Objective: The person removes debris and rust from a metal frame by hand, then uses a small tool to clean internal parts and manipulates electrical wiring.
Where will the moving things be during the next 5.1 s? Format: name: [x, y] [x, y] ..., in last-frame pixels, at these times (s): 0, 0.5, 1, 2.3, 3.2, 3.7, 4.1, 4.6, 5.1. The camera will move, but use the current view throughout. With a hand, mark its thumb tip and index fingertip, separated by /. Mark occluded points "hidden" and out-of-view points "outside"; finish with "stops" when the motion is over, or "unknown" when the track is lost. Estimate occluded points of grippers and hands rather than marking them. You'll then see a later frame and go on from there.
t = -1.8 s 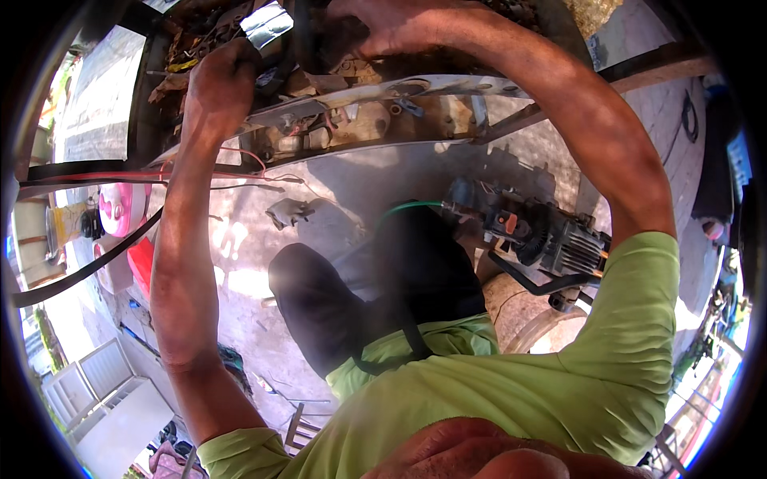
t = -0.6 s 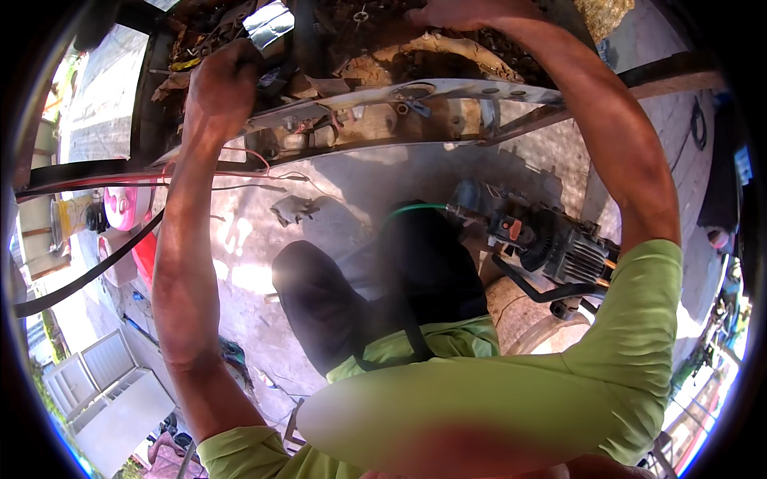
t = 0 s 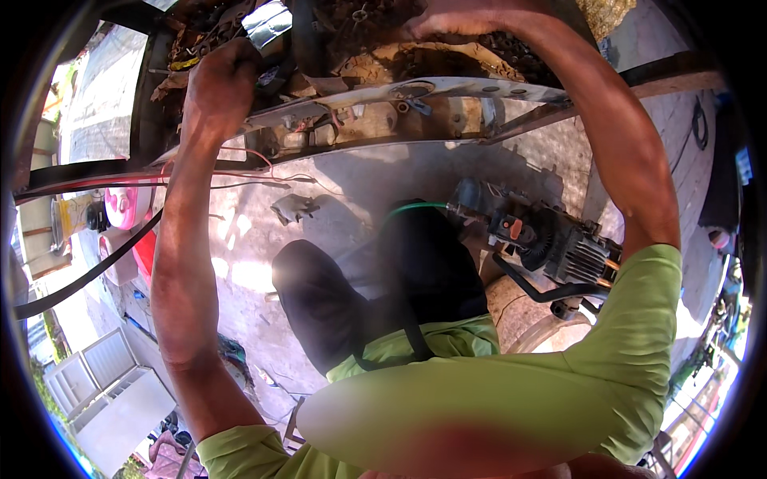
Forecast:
left hand: [246, 63]/[254, 62] [258, 58]/[266, 55] stops
right hand: [407, 28]/[410, 8] [448, 28]/[455, 12] [445, 15]/outside [372, 63]/[363, 54] [409, 28]/[394, 15] outside [380, 12]/outside outside [420, 8]/outside

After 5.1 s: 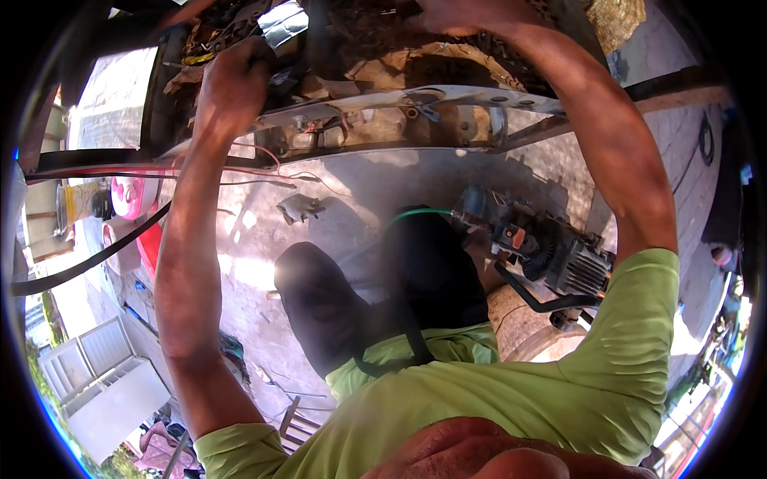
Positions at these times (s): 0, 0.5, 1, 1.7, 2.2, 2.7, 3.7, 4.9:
right hand: [414, 16]/[406, 4] outside outside [414, 4]/outside outside outside outside [371, 47]/[365, 32]

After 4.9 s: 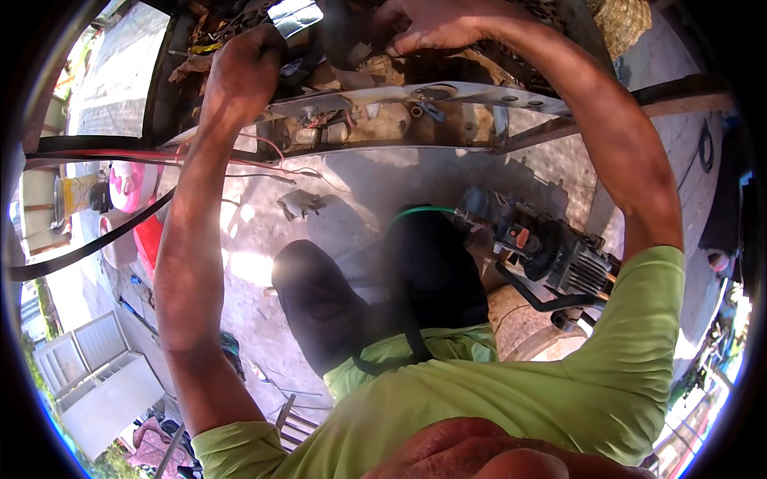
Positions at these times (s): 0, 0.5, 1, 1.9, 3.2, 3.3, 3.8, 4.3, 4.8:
right hand: [388, 41]/[381, 27] [465, 43]/[470, 35] [429, 31]/[432, 19] [456, 33]/[456, 23] outside outside outside [376, 28]/[373, 14] [396, 25]/[393, 11]

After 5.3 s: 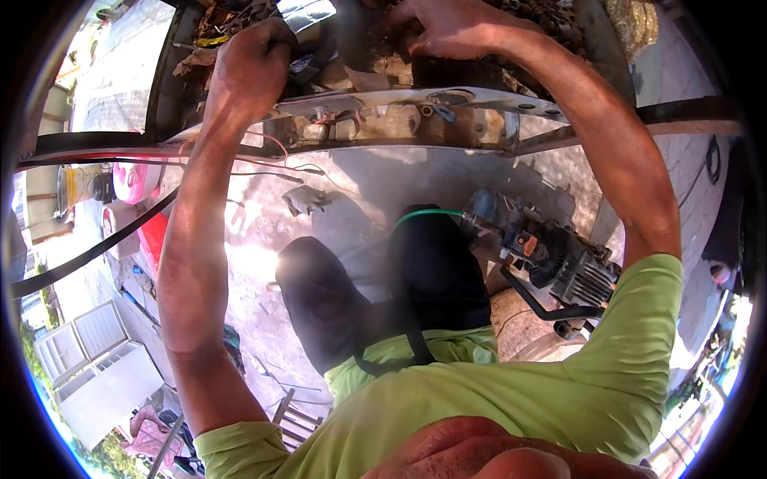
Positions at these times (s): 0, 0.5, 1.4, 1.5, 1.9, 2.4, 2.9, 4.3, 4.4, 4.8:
right hand: [415, 44]/[397, 30] [393, 35]/[391, 23] outside outside [390, 41]/[386, 30] [401, 36]/[400, 27] [412, 27]/[423, 13] [399, 38]/[384, 30] [397, 41]/[378, 32] [405, 40]/[384, 35]

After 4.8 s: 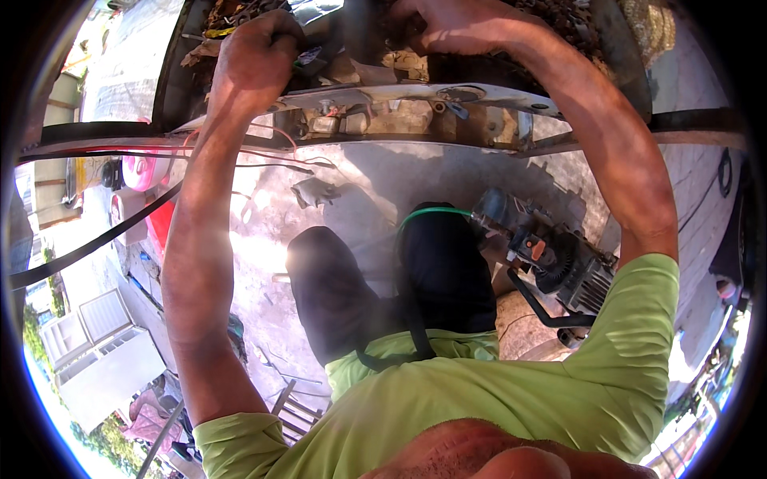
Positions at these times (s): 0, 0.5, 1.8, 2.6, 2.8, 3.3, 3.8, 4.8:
left hand: [287, 39]/[294, 38] [287, 37]/[297, 36] [288, 38]/[294, 36] [286, 33]/[294, 30] [291, 29]/[301, 27] [298, 21]/[306, 22] [300, 21]/[309, 21] [311, 288]/[308, 283]
right hand: [416, 34]/[395, 28] [390, 35]/[397, 25] [415, 19]/[419, 8] [451, 15]/[444, 4] [459, 25]/[454, 11] outside [421, 27]/[446, 13] outside/[357, 472]

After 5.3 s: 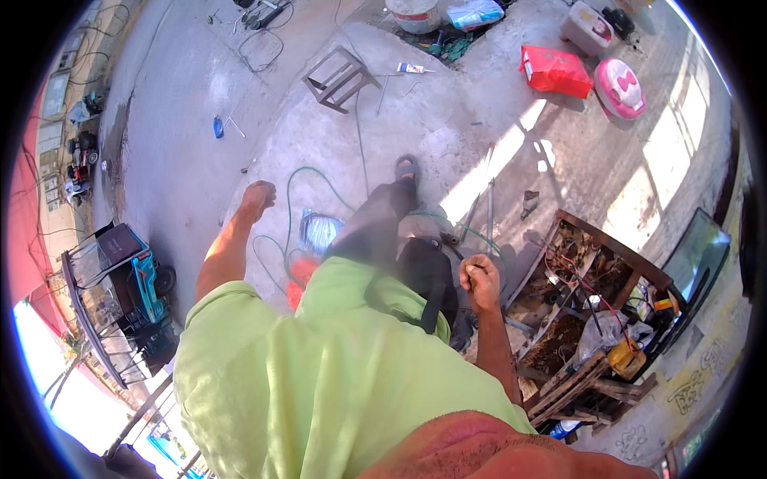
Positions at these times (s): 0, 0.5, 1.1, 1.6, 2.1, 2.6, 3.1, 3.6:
small rusty metal bolt: [470, 268] [416, 163] [325, 57] [294, 54] [333, 37] outside outside outside
left hand: [273, 190]/[277, 187] [277, 229]/[282, 226] [268, 225]/[272, 226] [230, 213]/[234, 213] [215, 150]/[217, 152] [236, 49]/[239, 50] [237, 6]/[239, 7] outside
right hand: [470, 268]/[469, 264] [416, 153]/[415, 155] [321, 55]/[323, 56] [294, 48]/[293, 52] [336, 37]/[333, 40] outside outside outside

